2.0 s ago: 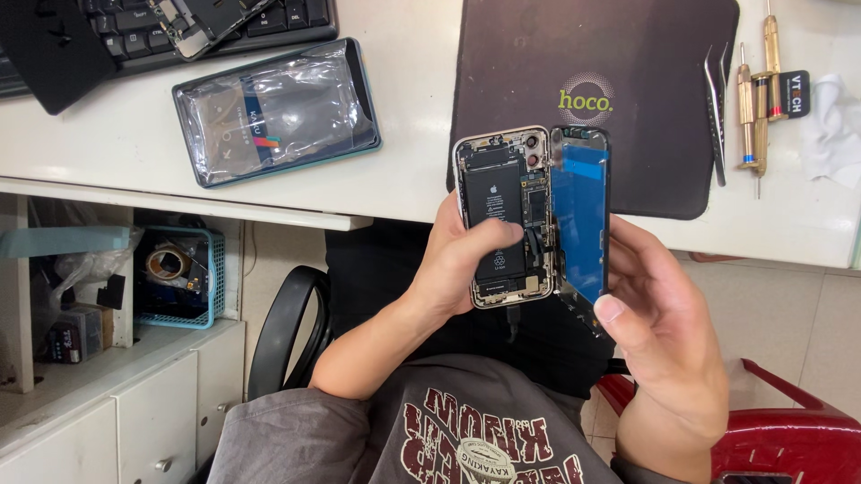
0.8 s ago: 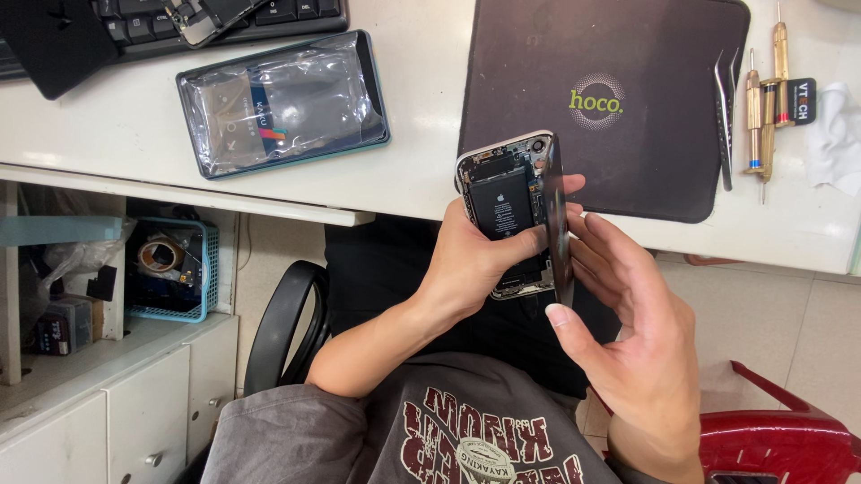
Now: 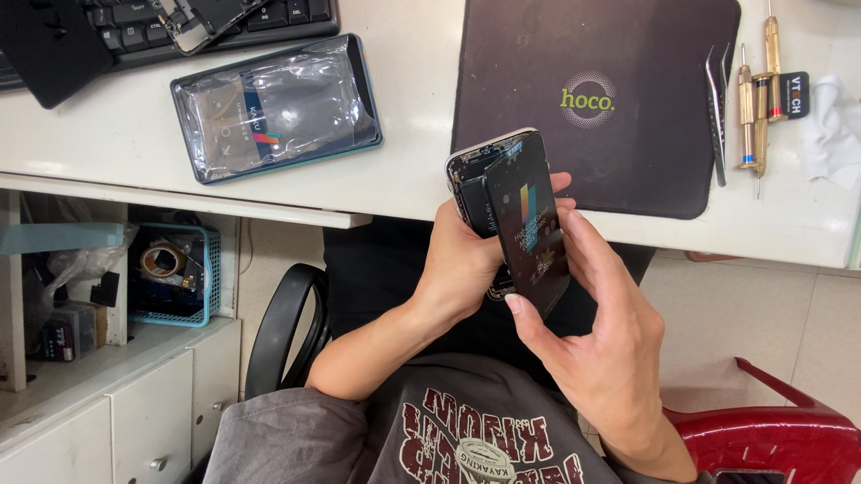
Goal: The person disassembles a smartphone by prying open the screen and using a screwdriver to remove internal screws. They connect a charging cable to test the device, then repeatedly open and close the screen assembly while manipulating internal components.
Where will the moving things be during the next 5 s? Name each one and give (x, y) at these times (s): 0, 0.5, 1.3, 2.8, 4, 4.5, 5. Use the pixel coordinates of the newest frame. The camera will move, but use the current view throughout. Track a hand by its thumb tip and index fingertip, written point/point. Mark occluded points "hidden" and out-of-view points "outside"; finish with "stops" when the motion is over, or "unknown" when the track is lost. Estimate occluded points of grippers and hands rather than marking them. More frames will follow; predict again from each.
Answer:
opened smartphone with hinged screen: (511, 219) (512, 217) (510, 224) (512, 231) (509, 238) (508, 233) (505, 226)
left hand: (542, 219)/(555, 179) (447, 185)/(544, 156) (431, 168)/(546, 180) (432, 176)/(545, 183) (437, 187)/(532, 188) (498, 230)/(543, 202) (448, 176)/(540, 174)
right hand: (513, 295)/(576, 211) (502, 280)/(570, 209) (494, 285)/(559, 216) (577, 301)/(589, 227) (582, 320)/(595, 238) (579, 317)/(594, 238) (514, 295)/(564, 218)

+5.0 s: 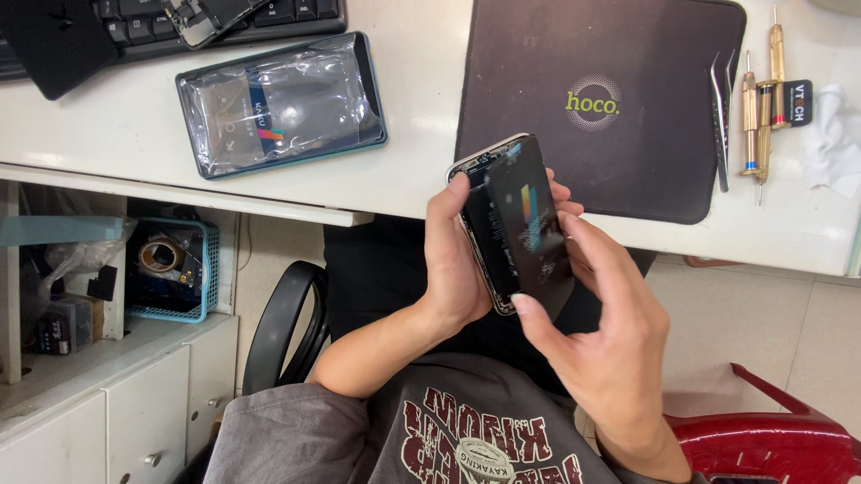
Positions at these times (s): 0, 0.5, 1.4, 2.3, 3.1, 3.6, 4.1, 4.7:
opened smartphone with hinged screen: (513, 225) (519, 225) (513, 222) (508, 223) (501, 218) (525, 254) (519, 246) (483, 187)
black charging cable: (534, 325) (535, 328) (536, 327) hidden (539, 310) (512, 352) (524, 341) (535, 328)
left hand: (457, 174)/(548, 173) (461, 167)/(540, 169) (460, 162)/(547, 172) (437, 163)/(543, 173) (416, 160)/(538, 173) (474, 167)/(574, 220) (459, 163)/(565, 217) (402, 124)/(523, 151)
right hand: (520, 294)/(573, 218) (589, 276)/(594, 216) (573, 277)/(588, 209) (488, 280)/(560, 212) (531, 309)/(523, 298) (524, 384)/(528, 325) (580, 328)/(599, 280) (558, 336)/(549, 338)

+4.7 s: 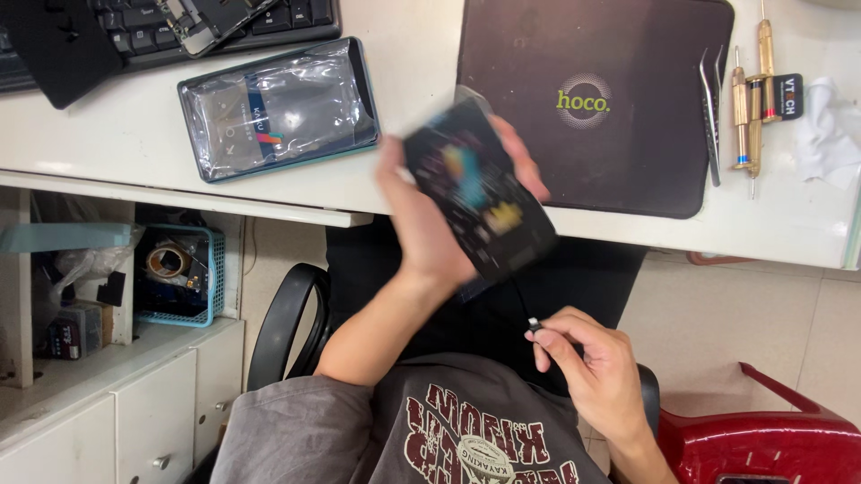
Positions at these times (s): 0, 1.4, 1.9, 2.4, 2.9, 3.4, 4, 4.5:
opened smartphone with hinged screen: (475, 188) (582, 137) (577, 138) (573, 140) (576, 146) (578, 143) (579, 133) (581, 124)
left hand: (394, 129)/(512, 153) (524, 185)/(548, 81) (521, 186)/(547, 76) (522, 188)/(549, 79) (526, 194)/(550, 91) (525, 193)/(550, 83) (520, 187)/(555, 50) (517, 187)/(564, 70)
right hand: (557, 334)/(548, 337) (597, 198)/(601, 101) (596, 199)/(592, 114) (597, 208)/(583, 117) (592, 213)/(584, 117) (594, 205)/(592, 110) (626, 115)/(620, 88) (713, 172)/(679, 153)

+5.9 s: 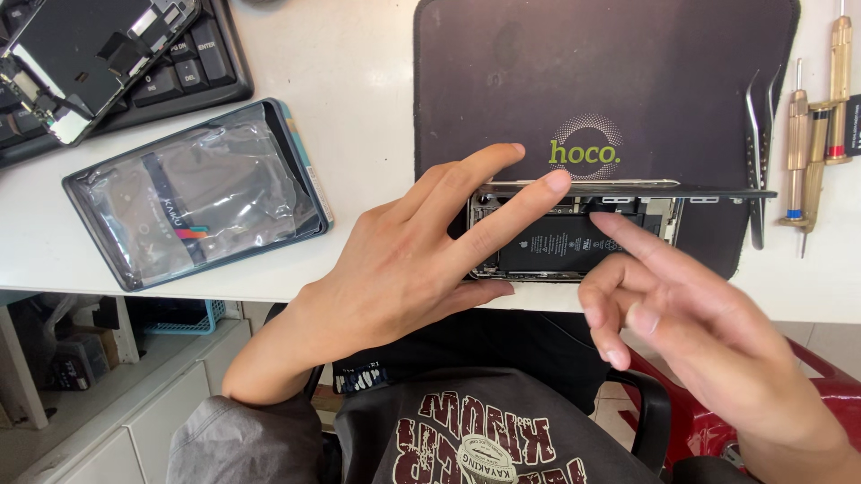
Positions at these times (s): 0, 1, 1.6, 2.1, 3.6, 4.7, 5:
gold screwdriver with black band: (814, 172) (814, 172) (814, 172) (814, 172) (814, 172) (814, 172) (810, 152)
right hand: (638, 309)/(593, 221) (617, 284)/(602, 220) (601, 230)/(607, 213) (603, 226)/(603, 210) (600, 222)/(607, 217) (823, 201)/(834, 192) (814, 187)/(831, 175)

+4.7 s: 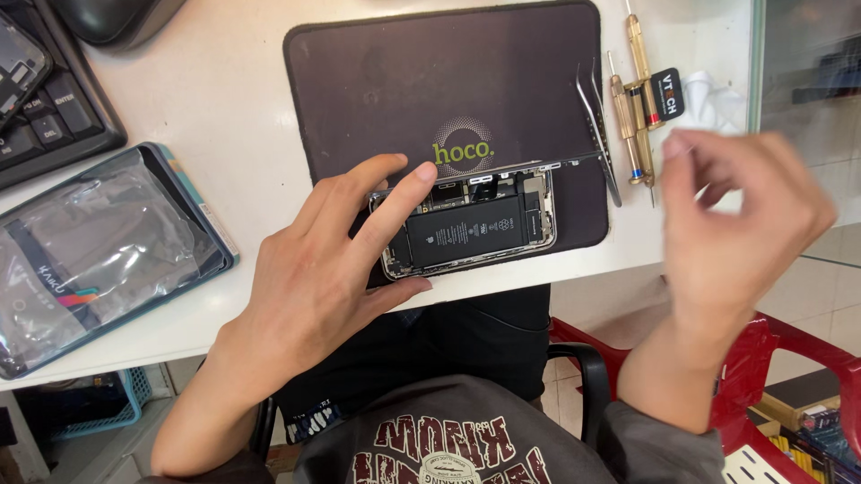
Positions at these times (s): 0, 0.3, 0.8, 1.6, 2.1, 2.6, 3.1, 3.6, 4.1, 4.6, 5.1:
opened smartphone with hinged screen: (467, 219) (470, 220) (460, 225) (415, 204) (410, 195) (414, 197) (410, 199) (411, 200) (414, 202) (418, 201) (442, 196)
gold screwdriver with black band: (643, 137) (644, 114) (686, 255) (469, 221) (489, 226) (491, 226) (472, 214) (477, 224) (483, 227) (493, 230) (659, 249)
left hand: (419, 289)/(428, 167) (424, 289)/(435, 175) (386, 225)/(410, 165) (392, 212)/(380, 179) (392, 205)/(382, 173) (394, 209)/(386, 174) (390, 208)/(382, 173) (388, 206)/(381, 175) (392, 209)/(385, 178) (394, 205)/(387, 174) (380, 207)/(388, 171)
right hand: (660, 151)/(664, 143) (656, 142)/(664, 130) (713, 201)/(683, 202) (465, 230)/(476, 201) (482, 240)/(477, 191) (471, 235)/(483, 189) (465, 223)/(480, 188) (463, 238)/(478, 210) (473, 237)/(461, 193) (473, 245)/(462, 198) (578, 257)/(587, 227)

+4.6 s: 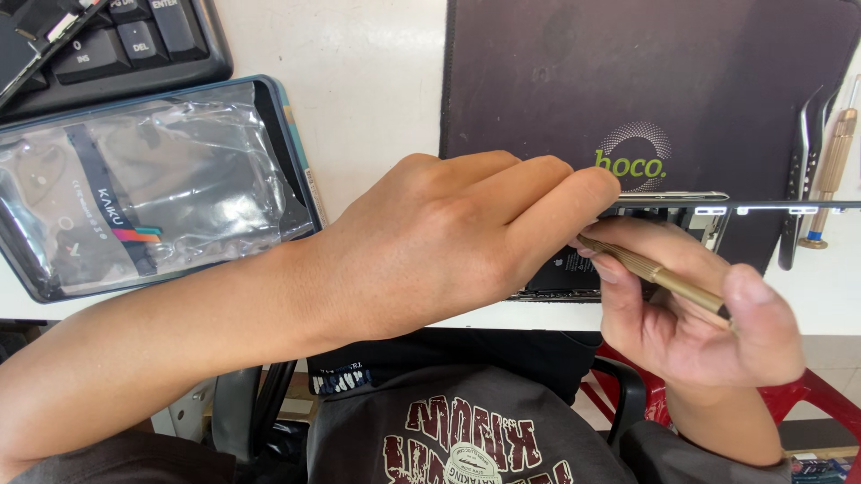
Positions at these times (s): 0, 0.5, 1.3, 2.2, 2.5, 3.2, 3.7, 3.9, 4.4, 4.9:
opened smartphone with hinged screen: (608, 238) (644, 240) (608, 247) (616, 247) (635, 245) (652, 249) (622, 251) (613, 251) (604, 264) (640, 270)
gold screwdriver with black band: (659, 274) (860, 348) (653, 270) (584, 256) (587, 251) (662, 313) (656, 281) (656, 270) (616, 275) (666, 311)
left hand: (561, 225)/(580, 193) (543, 225)/(581, 189) (547, 229)/(566, 204) (555, 230)/(572, 196) (572, 217)/(594, 190) (564, 215)/(578, 191) (571, 220)/(582, 197) (570, 230)/(576, 203) (561, 250)/(561, 224) (569, 223)/(584, 205)
right hand: (608, 271)/(637, 228) (725, 311)/(754, 284) (626, 240)/(647, 234) (620, 234)/(630, 221) (653, 228)/(646, 224) (656, 264)/(677, 237) (627, 219)/(667, 219) (621, 219)/(655, 224) (626, 256)/(634, 222) (665, 251)/(680, 245)

